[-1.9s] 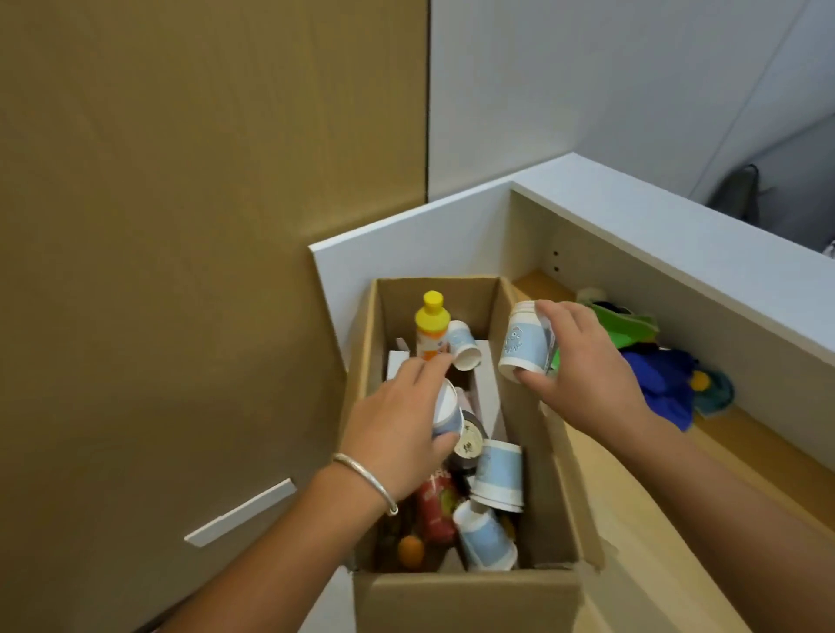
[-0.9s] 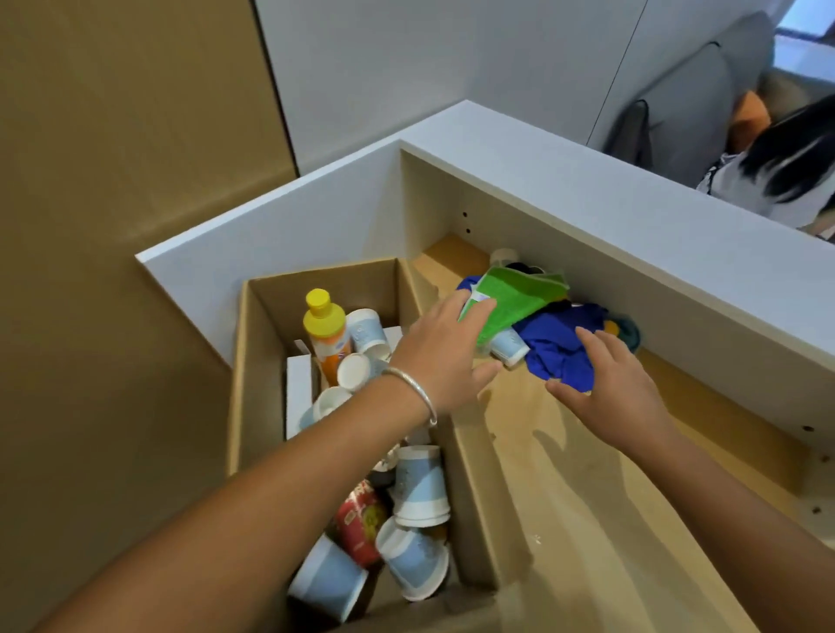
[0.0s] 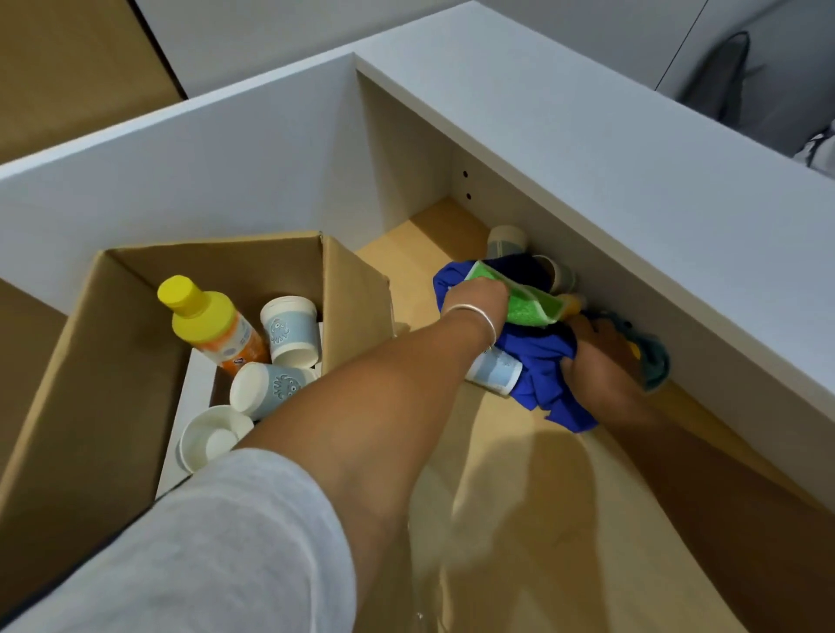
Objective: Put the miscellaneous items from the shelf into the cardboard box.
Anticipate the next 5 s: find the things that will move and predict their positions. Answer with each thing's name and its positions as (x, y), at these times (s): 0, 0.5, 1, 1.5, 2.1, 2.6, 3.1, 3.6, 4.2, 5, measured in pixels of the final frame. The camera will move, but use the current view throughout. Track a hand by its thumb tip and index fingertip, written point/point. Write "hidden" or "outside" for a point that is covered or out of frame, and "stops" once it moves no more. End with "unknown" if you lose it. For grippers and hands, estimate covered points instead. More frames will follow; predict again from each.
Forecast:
green cloth: (519, 299) (520, 261) (259, 274) (214, 459) (222, 473) stops
large royal blue cloth: (545, 372) (542, 379) (511, 398) (280, 392) (519, 595) stops
black pen: hidden (576, 314) (581, 229) (436, 113) (550, 402) (603, 536) stops
blue and white paper cup: (494, 371) (494, 371) (494, 371) (494, 371) (494, 371) (494, 371) (494, 371) (494, 371) (494, 371) (749, 632)
left hand: (478, 309)/(491, 300) (447, 290)/(490, 256) (140, 357)/(193, 276) (131, 453)/(167, 386) outside/(303, 562) outside outside outside outside outside/(605, 542)
right hand: (567, 357)/(573, 321) (584, 372)/(593, 337) (594, 360)/(621, 303) (304, 290)/(294, 164) (558, 596)/(601, 508) outside outside outside outside outside

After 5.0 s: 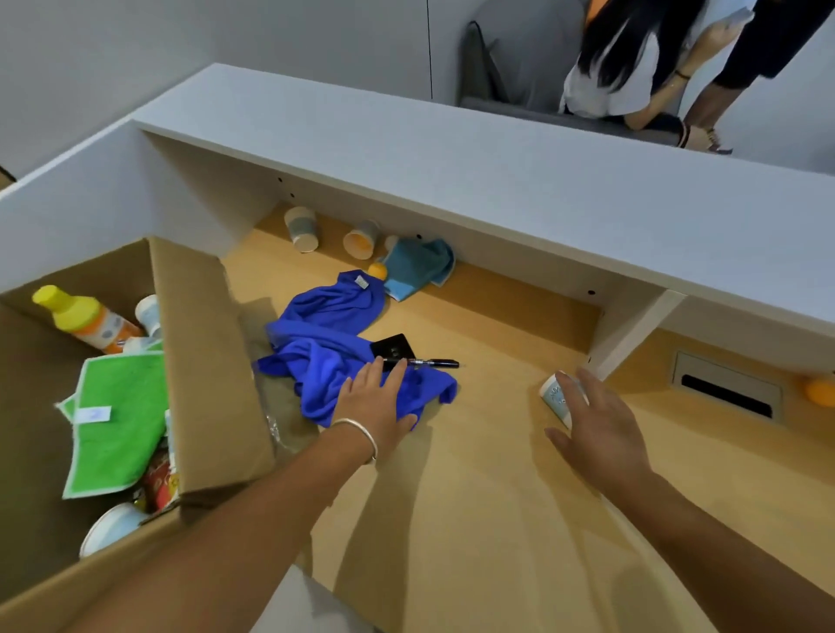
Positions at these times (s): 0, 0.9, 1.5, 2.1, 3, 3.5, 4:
black pen: (424, 363) (424, 363) (424, 363) (416, 364) (401, 342) (174, 352) (153, 458)
blue and white paper cup: (561, 398) (318, 324) (129, 480) stops
left hand: (416, 412)/(400, 355) (154, 433)/(106, 335) (15, 478)/outside (344, 387)/(348, 332) (307, 364)/(311, 313) (29, 415)/(2, 352) (130, 381)/(117, 315)
right hand: (546, 432)/(563, 375) (258, 375)/(261, 314) (117, 408)/(122, 374) (428, 369)/(431, 351) (394, 355)/(402, 353) (111, 371)/(118, 364) (303, 361)/(306, 320)

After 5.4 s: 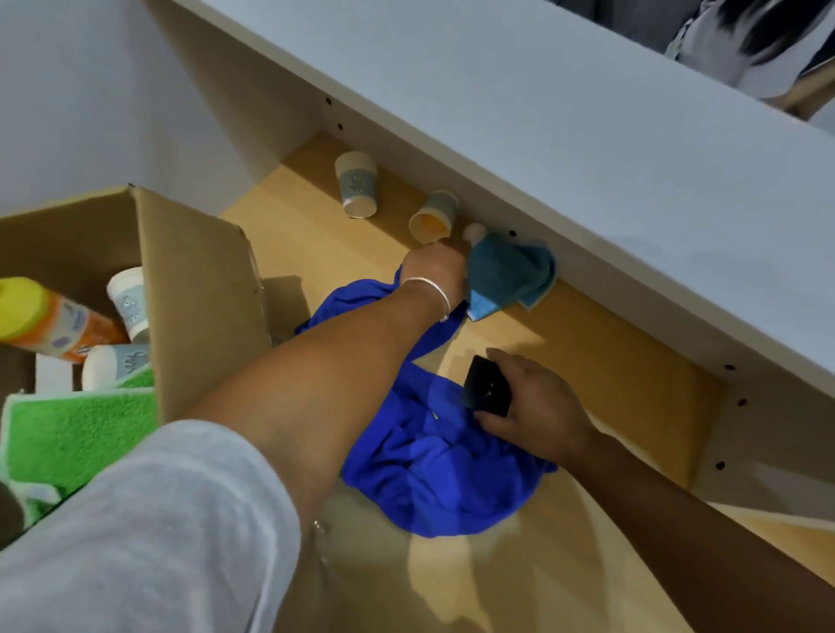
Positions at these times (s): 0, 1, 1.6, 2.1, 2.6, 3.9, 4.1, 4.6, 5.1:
black square card: (487, 386) (108, 486) (125, 514) stops
orange ping-pong ball: hidden outside (37, 611) (37, 611) (37, 611) (37, 611) hidden hidden hidden
blue and white paper cup: (356, 183) (356, 183) (356, 183) (365, 186) (373, 190) (97, 508) outside stops
paper cup with orange ball: (434, 218) (434, 218) (434, 218) (433, 234) (431, 249) (135, 479) stops
light blue cloth: (508, 273) (508, 273) (508, 273) (508, 273) (508, 273) (508, 273) (508, 273) (508, 273) (491, 284)
left hand: (458, 277)/(455, 254) outside (279, 258)/(278, 184) unknown
right hand: (476, 412)/(488, 348) outside (386, 313)/(402, 261) unknown

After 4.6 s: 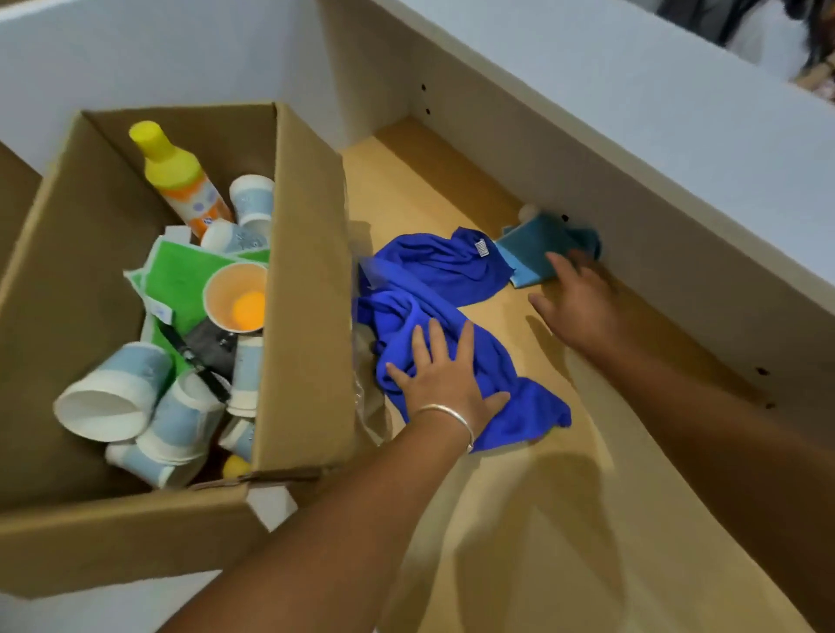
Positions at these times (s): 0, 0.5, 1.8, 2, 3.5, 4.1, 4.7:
large royal blue cloth: (457, 365) (462, 376) (12, 361) (62, 406) (101, 394) stops
small royal blue cloth: (446, 264) (446, 264) (446, 264) (446, 264) (483, 352) (342, 272) (341, 250)
light blue cloth: (545, 247) (538, 258) (138, 152) (177, 239) (219, 228) stops
white ping-pong ball: (528, 213) (528, 213) (528, 213) (528, 213) (535, 248) (310, 109) outside
left hand: (507, 393)/(466, 321) (482, 409)/(474, 392) outside (13, 357)/outside (446, 329)/(458, 317) (148, 186)/(201, 147) outside
right hand: (534, 295)/(555, 255) (543, 287)/(542, 284) (135, 185)/(145, 160) (162, 253)/(166, 207) (536, 256)/(536, 253) (357, 154)/(367, 115) (132, 183)/(138, 86)

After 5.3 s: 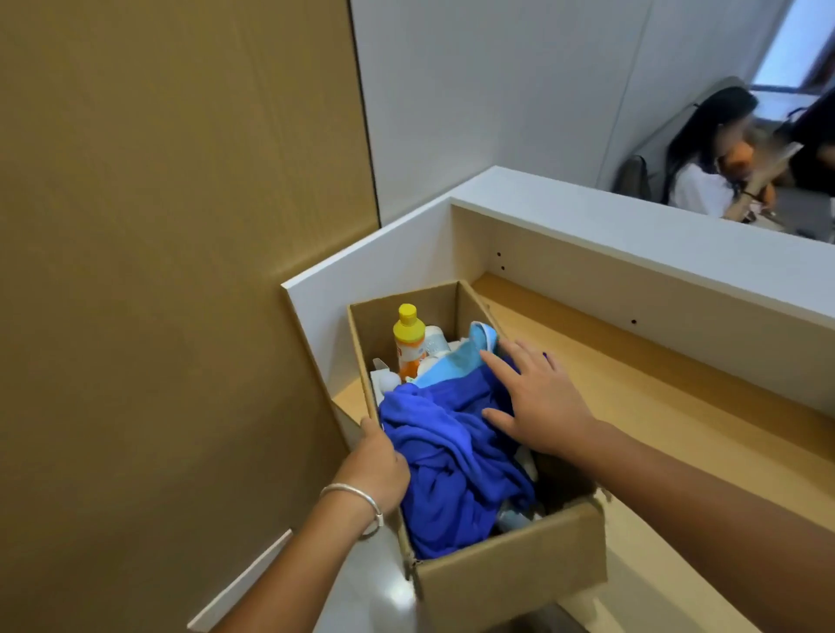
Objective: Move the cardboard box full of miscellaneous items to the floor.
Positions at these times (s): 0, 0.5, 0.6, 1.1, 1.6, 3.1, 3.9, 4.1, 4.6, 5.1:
cardboard box: (470, 457) (495, 424) (504, 425) (493, 422) (493, 418) hidden hidden hidden hidden hidden
left hand: (392, 448)/(379, 427) (476, 395)/(465, 385) (453, 359)/(444, 326) (433, 350)/(429, 284) (386, 336)/(414, 285) unknown
right hand: (482, 408)/(484, 345) (616, 422)/(631, 366) (617, 422)/(632, 367) (586, 452)/(610, 391) (623, 503)/(625, 432) unknown

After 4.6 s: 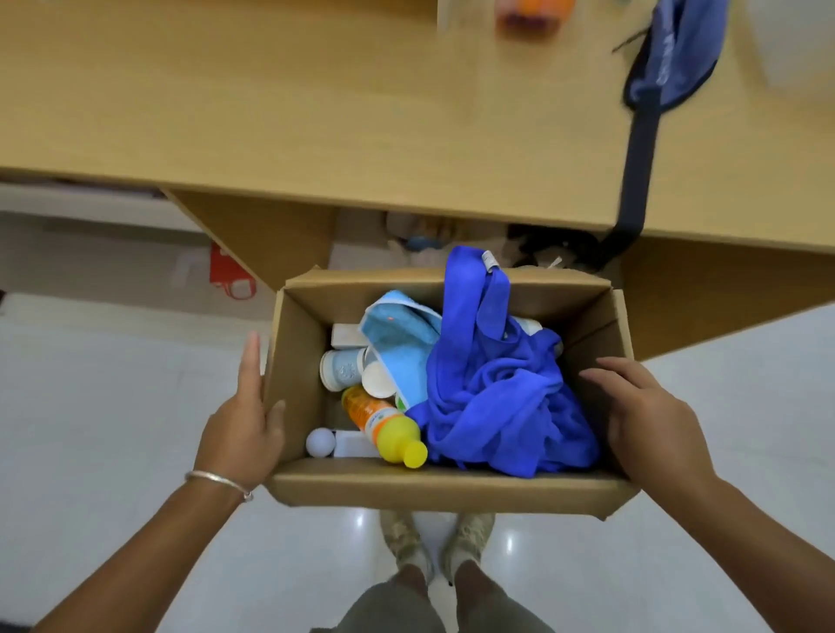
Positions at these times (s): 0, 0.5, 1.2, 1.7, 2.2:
cardboard box: (450, 392) (447, 404) (441, 382) (446, 344) (442, 316)
left hand: (281, 403)/(257, 336) (347, 411)/(350, 380) (371, 382)/(372, 360) (384, 336)/(384, 320) (379, 315)/(383, 297)
right hand: (618, 413)/(588, 380) (542, 431)/(527, 414) (506, 397)/(498, 391) (505, 346)/(499, 343) (500, 315)/(495, 314)

